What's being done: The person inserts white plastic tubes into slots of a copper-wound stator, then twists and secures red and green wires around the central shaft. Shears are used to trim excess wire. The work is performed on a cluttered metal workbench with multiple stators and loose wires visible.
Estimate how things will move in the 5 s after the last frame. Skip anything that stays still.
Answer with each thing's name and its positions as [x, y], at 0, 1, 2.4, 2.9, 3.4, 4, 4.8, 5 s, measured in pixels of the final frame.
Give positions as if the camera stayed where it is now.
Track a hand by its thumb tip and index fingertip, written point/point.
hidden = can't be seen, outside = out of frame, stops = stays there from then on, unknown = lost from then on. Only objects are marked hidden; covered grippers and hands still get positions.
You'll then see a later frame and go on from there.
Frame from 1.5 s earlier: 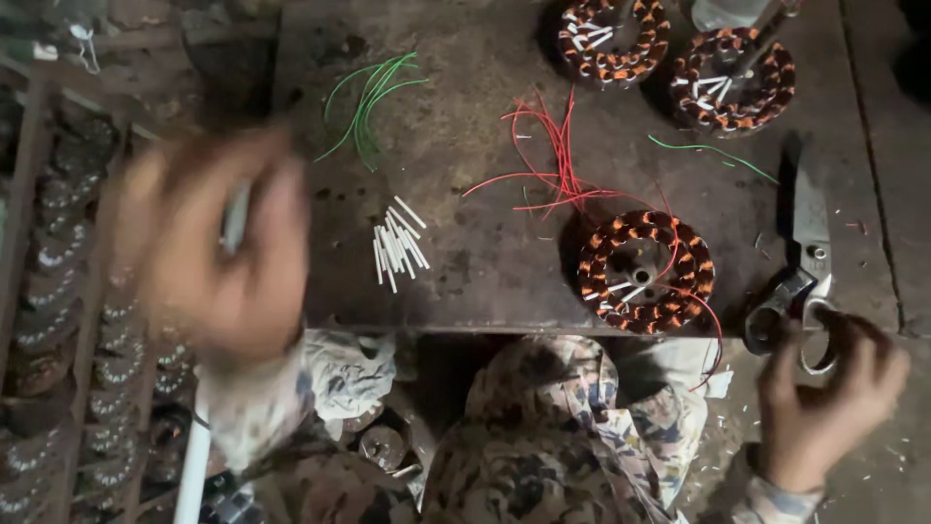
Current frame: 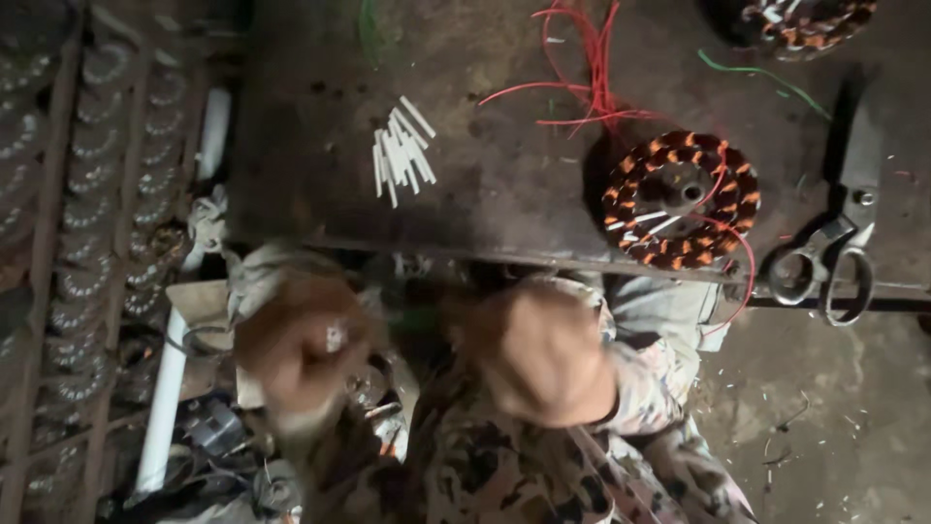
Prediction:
green wire: [415, 316] [512, 279] [536, 317] [645, 373] [834, 471] [816, 490] [794, 459] [804, 457]
white plastic tube: hidden [369, 169] [515, 227] hidden hidden hidden hidden hidden
left hand: [388, 309]/[370, 287] [378, 185]/[384, 165] [508, 261]/[512, 217] [643, 441]/[668, 424] outside outside outside outside
right hand: [461, 314]/[461, 304] [511, 270]/[518, 270] [520, 265]/[540, 232] [615, 334]/[624, 321] outside/[765, 491] outside outside outside

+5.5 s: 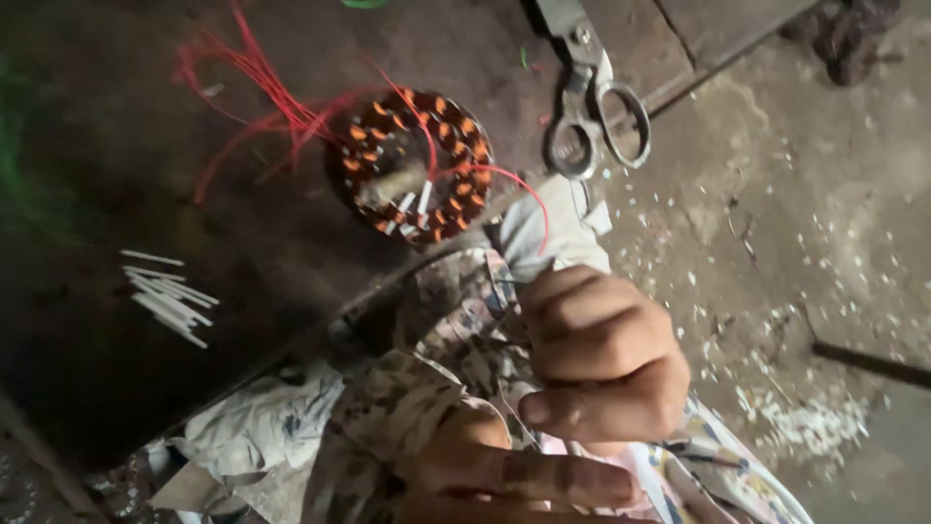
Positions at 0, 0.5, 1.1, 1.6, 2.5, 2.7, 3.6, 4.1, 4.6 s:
green wire: [527, 288] [544, 292] [580, 301] [613, 309] [603, 209] [571, 216] [429, 337] [471, 349] [487, 337]
white plastic tube: hidden hidden hidden [669, 472] [567, 224] [535, 234] [422, 338] hidden hidden
left hand: outside/[627, 520] outside outside outside [512, 258]/[514, 229] [485, 250]/[485, 222] [405, 349]/[389, 337] [457, 354]/[446, 333] [476, 349]/[466, 341]
right hand: [565, 432]/[558, 404] [585, 430]/[579, 418] [593, 410]/[590, 412] [680, 449]/[659, 421] [594, 208]/[582, 201] [572, 226]/[555, 202] [451, 337]/[451, 328] [486, 356]/[486, 350] [503, 341]/[504, 339]

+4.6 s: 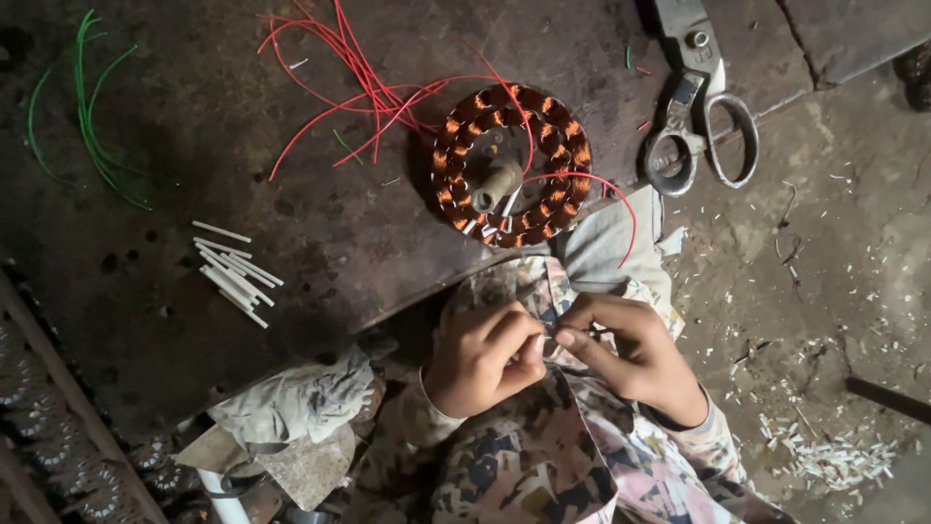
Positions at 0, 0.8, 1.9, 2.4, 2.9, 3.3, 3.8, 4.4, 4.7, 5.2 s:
green wire: [550, 335] [578, 262] [539, 303] [560, 281] [553, 288] [555, 282] [526, 273] [519, 262] stops
white plastic tube: hidden [561, 257] hidden hidden [561, 301] [562, 295] hidden hidden hidden hidden
left hand: [539, 347]/[531, 338] [499, 256]/[503, 226] [490, 244]/[488, 230] [489, 251]/[485, 236] [493, 255]/[487, 236] [493, 255]/[487, 235] [492, 264]/[492, 250] [494, 276]/[506, 257] [489, 277]/[506, 253] [506, 265]/[493, 245]
right hand: [564, 340]/[565, 337] [539, 284]/[566, 258] [514, 260]/[518, 236] [555, 273]/[554, 260] [539, 283]/[553, 249] [540, 272]/[545, 264] [523, 281]/[545, 267] [521, 269]/[533, 258] [518, 265]/[526, 243] [518, 260]/[522, 250]

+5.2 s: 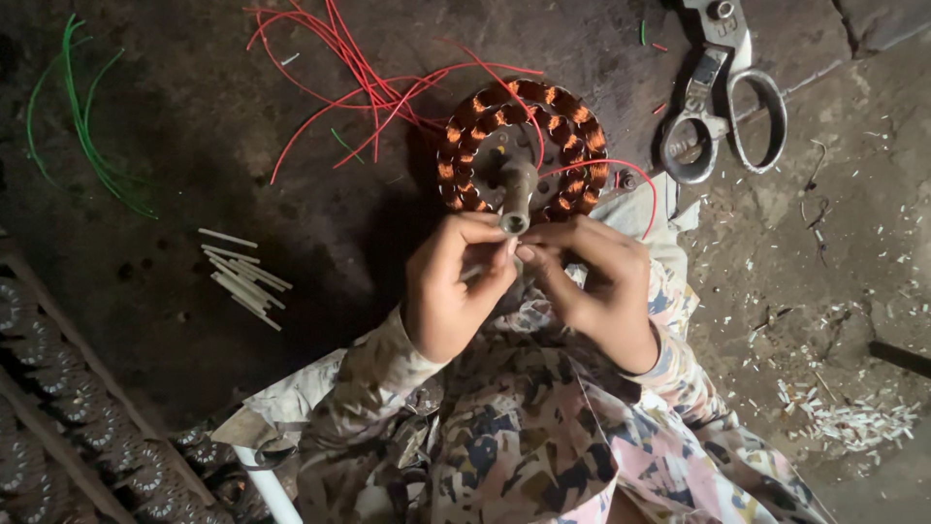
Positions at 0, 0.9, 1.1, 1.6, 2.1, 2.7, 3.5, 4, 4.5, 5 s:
left hand: [514, 255]/[500, 234] [518, 268]/[509, 254] [518, 270]/[509, 257] [505, 245]/[517, 225] [485, 249]/[478, 230] [501, 248]/[501, 232] [508, 260]/[508, 247] [500, 258]/[508, 235] [515, 278]/[508, 262] [503, 236]/[498, 222]

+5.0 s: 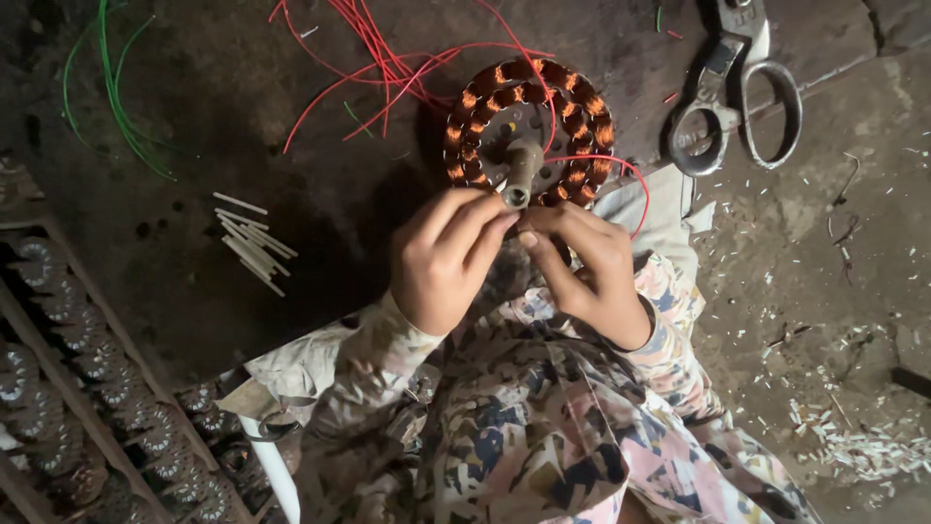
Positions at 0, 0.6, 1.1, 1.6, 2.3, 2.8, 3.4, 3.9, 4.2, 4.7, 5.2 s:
green wire: [529, 236] [526, 235] [529, 235] [535, 234] [531, 230] [577, 293] [578, 297] [573, 301] [579, 303] [556, 240] [567, 242]
copper-wound stator with shaft: [528, 141] [527, 134] [528, 137] [531, 134] [532, 129] [540, 133] [548, 133] [541, 139] [549, 136] [545, 139] [543, 143]
left hand: [507, 215]/[502, 200] [514, 263]/[512, 245] [519, 256]/[520, 239] [507, 254]/[516, 235] [505, 238]/[502, 218] [503, 230]/[524, 210] [496, 223]/[493, 209] [507, 254]/[515, 237] [513, 227]/[527, 215] [514, 259]/[517, 240] [515, 259]/[516, 241]
right hand: [529, 237]/[527, 224] [529, 233]/[526, 220] [535, 241]/[526, 225] [531, 237]/[528, 225] [532, 233]/[533, 221] [538, 240]/[536, 221] [539, 235]/[540, 222] [536, 241]/[539, 232] [537, 242]/[542, 222] [554, 250]/[559, 238] [565, 252]/[572, 245]

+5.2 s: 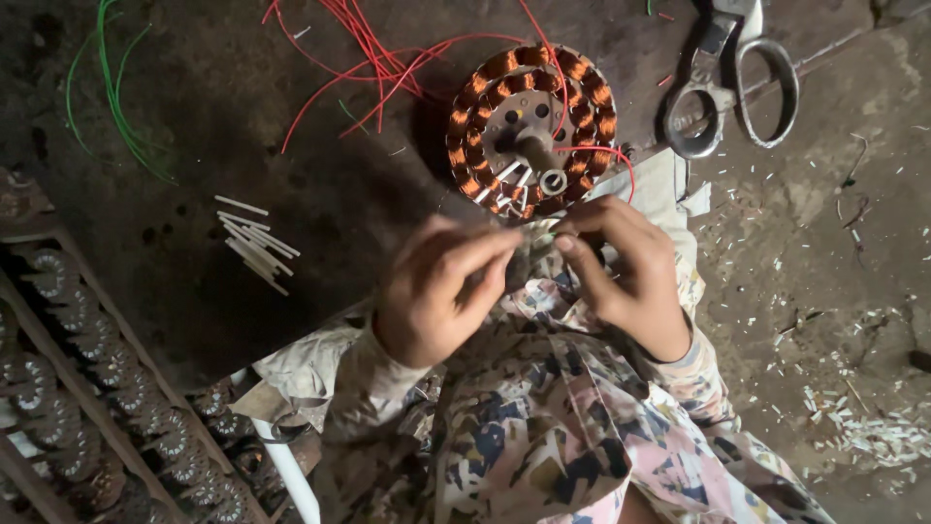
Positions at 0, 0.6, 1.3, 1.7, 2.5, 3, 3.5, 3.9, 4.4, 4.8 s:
green wire: [561, 230] [565, 227] [535, 251] [534, 242] [529, 222] [529, 229] hidden hidden hidden hidden
left hand: [508, 250]/[504, 231] [503, 214]/[505, 198] [508, 218]/[508, 203] [497, 210]/[495, 199] [491, 225]/[495, 211] [489, 220]/[505, 207] [500, 210]/[509, 195] [504, 210]/[501, 203] [485, 207]/[495, 206] [501, 240]/[498, 224]
right hand: [563, 241]/[569, 233] [523, 225]/[550, 200] [515, 233]/[529, 210] [511, 227]/[523, 207] [531, 231]/[551, 231] [512, 238]/[527, 232] [517, 245]/[527, 209] [516, 241]/[523, 208] [524, 233]/[530, 212] [519, 231]/[528, 206]

